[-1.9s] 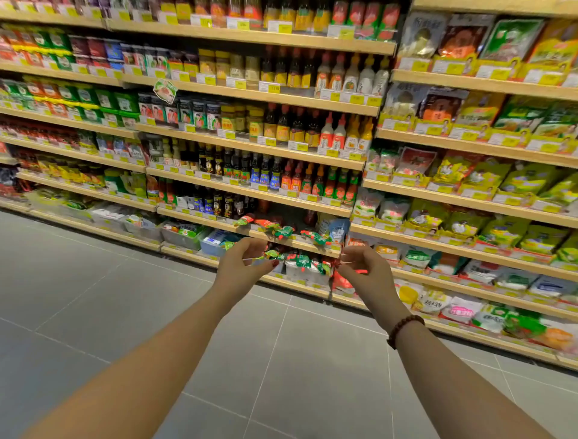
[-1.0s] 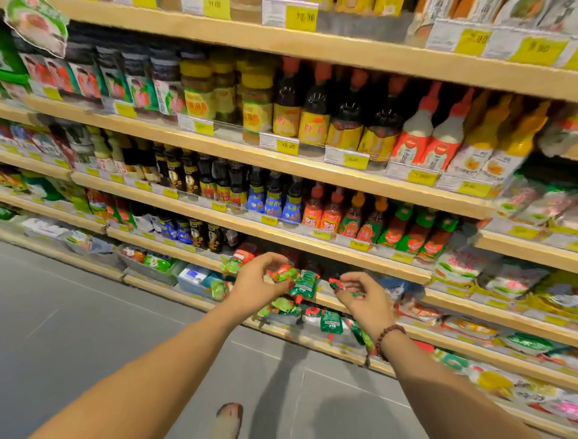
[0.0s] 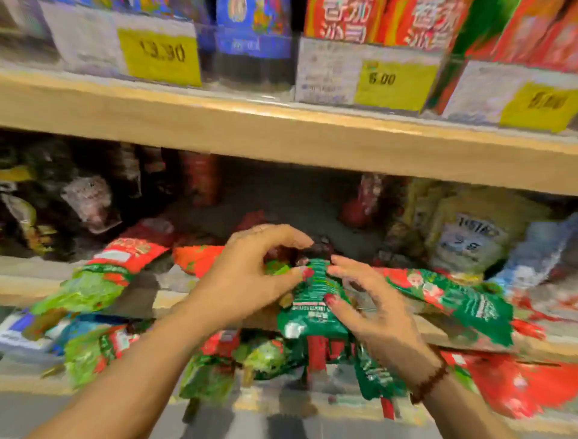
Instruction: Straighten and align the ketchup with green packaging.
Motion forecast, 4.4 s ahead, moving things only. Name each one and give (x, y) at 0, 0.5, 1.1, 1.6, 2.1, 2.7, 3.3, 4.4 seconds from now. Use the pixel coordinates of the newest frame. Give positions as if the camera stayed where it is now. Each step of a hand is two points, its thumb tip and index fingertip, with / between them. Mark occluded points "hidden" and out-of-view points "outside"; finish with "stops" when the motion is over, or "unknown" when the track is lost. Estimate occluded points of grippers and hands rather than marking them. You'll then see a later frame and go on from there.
dark green ketchup pouch with red cap: (314, 300) (316, 300) (339, 240) (339, 226) (354, 196) (375, 205) (382, 213) (382, 213)
dark green ketchup pouch with red cap: (452, 299) (452, 299) (452, 299) (452, 299) (452, 299) (452, 299) (449, 306) (420, 267)
left hand: (309, 272)/(313, 246) (305, 267)/(309, 260) (329, 272)/(336, 230) (332, 253)/(331, 229) (353, 210)/(356, 189) (373, 220)/(378, 203) (387, 250)/(393, 230) (398, 270)/(400, 243)
right hand: (325, 297)/(324, 272) (322, 354)/(316, 292) (354, 213)/(351, 219) (369, 253)/(394, 239) (323, 293)/(335, 297) (329, 292)/(338, 293) (397, 295)/(411, 288) (491, 316)/(561, 266)

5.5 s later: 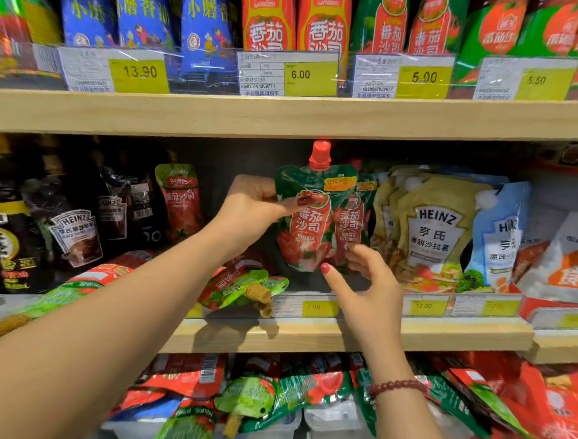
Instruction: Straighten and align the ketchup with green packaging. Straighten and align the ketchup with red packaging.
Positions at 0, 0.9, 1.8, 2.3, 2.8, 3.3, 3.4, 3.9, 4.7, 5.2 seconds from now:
dark green ketchup pouch with red cap: (309, 217) (290, 218) (282, 205) stops
red ketchup pouch with light green top: (253, 272) (253, 272) (253, 272) (235, 258) (258, 263) (293, 252) (294, 243) (273, 219) (204, 178) (234, 208)
left hand: (303, 201)/(305, 190) (291, 222)/(286, 214) (262, 226)/(261, 208) (238, 238)/(245, 227) (259, 249)/(265, 236) (287, 266)/(295, 257) (290, 255)/(297, 248) (266, 236)/(277, 222) (161, 212)/(161, 197) (206, 266)/(209, 257)
right hand: (324, 265)/(344, 244) (291, 293)/(313, 303) (292, 294)/(307, 290) (277, 311)/(256, 269) (301, 269)/(292, 258) (305, 240)/(325, 203) (298, 259)/(341, 206) (272, 271)/(280, 230) (192, 231)/(206, 193) (228, 226)/(237, 203)

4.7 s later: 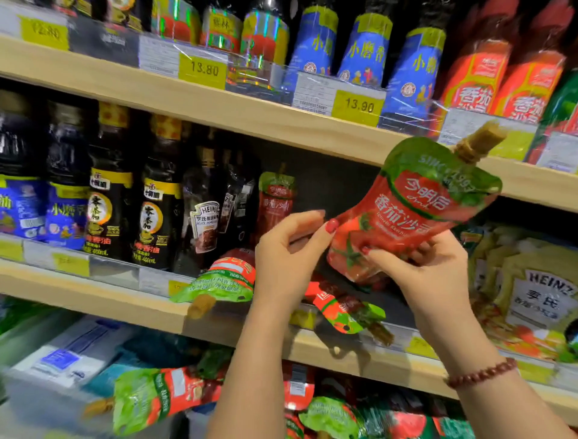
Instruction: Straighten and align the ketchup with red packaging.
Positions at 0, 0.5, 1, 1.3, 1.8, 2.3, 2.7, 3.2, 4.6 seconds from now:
red ketchup pouch with light green top: (406, 210) (359, 232) (324, 225) (316, 223) (314, 222) (314, 220) (320, 217) stops
red ketchup pouch with light green top: (332, 305) (332, 305) (332, 305) (332, 305) (332, 305) (332, 305) (332, 305) (331, 305) (332, 262)
left hand: (332, 227)/(330, 213) (331, 282)/(326, 273) (329, 287)/(323, 279) (330, 286)/(323, 280) (330, 285)/(323, 281) (330, 286)/(324, 282) (328, 287)/(323, 280) (320, 276)/(328, 277) (334, 283)/(323, 269)
right hand: (361, 252)/(384, 220) (341, 246)/(356, 227) (313, 253)/(318, 231) (307, 250)/(312, 231) (309, 246)/(310, 231) (307, 245)/(311, 232) (317, 255)/(312, 242) (360, 369)/(335, 296) (340, 277)/(350, 256)

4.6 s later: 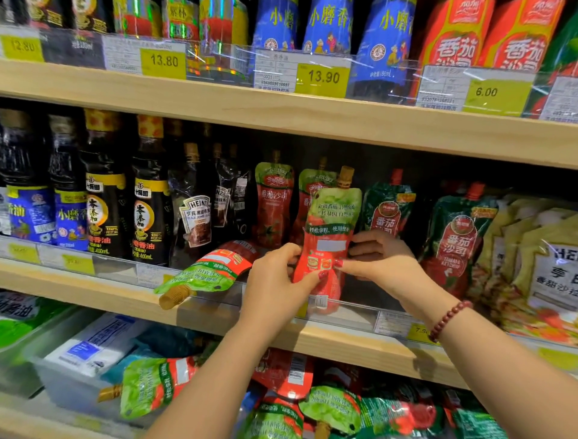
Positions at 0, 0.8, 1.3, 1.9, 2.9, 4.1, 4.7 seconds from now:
red ketchup pouch with light green top: (326, 249) (335, 232) (291, 216) (279, 210) (259, 203) stops
red ketchup pouch with light green top: (215, 268) (215, 268) (215, 268) (215, 268) (215, 268) (269, 228) (281, 232)
left hand: (324, 270)/(314, 256) (328, 293)/(314, 294) (325, 295)/(311, 297) (321, 292)/(309, 297) (306, 277)/(302, 273) (272, 264)/(261, 223) (278, 262)/(282, 220)
right hand: (333, 263)/(345, 241) (326, 239)/(328, 234) (294, 220)/(288, 209) (272, 233)/(277, 211) (282, 230)/(278, 217) (269, 224)/(268, 221) (283, 284)/(304, 288)

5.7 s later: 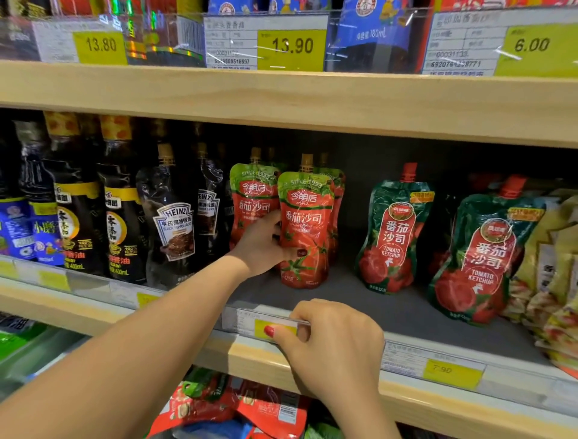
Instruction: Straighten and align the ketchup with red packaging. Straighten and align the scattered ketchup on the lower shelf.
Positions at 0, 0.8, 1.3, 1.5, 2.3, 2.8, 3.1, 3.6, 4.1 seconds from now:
red ketchup pouch with light green top: (304, 228) (305, 212) stops
red ketchup pouch with light green top: (266, 406) (266, 406) (244, 386) (239, 387) (220, 383) (260, 302) (258, 252) (249, 227) (241, 233)
left hand: (301, 255)/(296, 217) (235, 306)/(230, 305) (233, 310)/(223, 309) (234, 310)/(222, 311) (172, 265)/(190, 274) (249, 394)/(254, 342) (242, 332)/(245, 289) (208, 314)/(193, 301) (203, 314)/(182, 311)
right hand: (264, 329)/(307, 341) (220, 360)/(231, 351) (226, 421)/(238, 392) (246, 403)/(230, 364) (214, 416)/(210, 366) (249, 326)/(248, 296) (221, 287)/(236, 257) (232, 241)/(242, 229) (225, 248)/(236, 228)

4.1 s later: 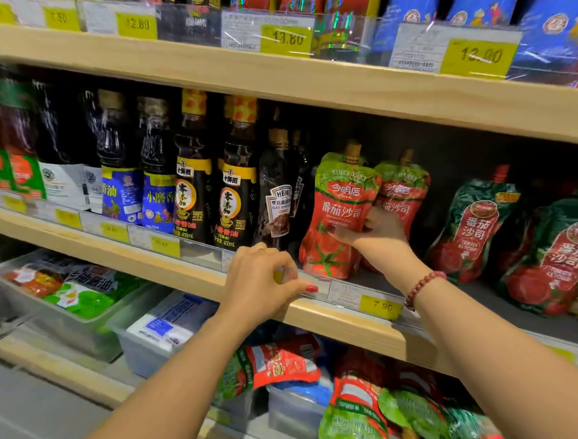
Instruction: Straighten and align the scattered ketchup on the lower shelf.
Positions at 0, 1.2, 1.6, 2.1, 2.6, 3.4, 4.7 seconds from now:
red ketchup pouch with light green top: (338, 217) (327, 209) stops
red ketchup pouch with light green top: (269, 365) (269, 365) (269, 365) (263, 371) (301, 361) (376, 283) (386, 232)
left hand: (319, 286)/(292, 282) (313, 281)/(295, 277) (292, 275)/(294, 262) (293, 276)/(292, 265) (290, 276)/(296, 261) (376, 322)/(382, 285) (392, 262)/(379, 226)
right hand: (327, 229)/(337, 212) (309, 286)/(322, 272) (244, 401)/(253, 355) (262, 397)/(249, 362) (317, 366)/(306, 354) (438, 263)/(411, 263) (404, 311)/(411, 301)

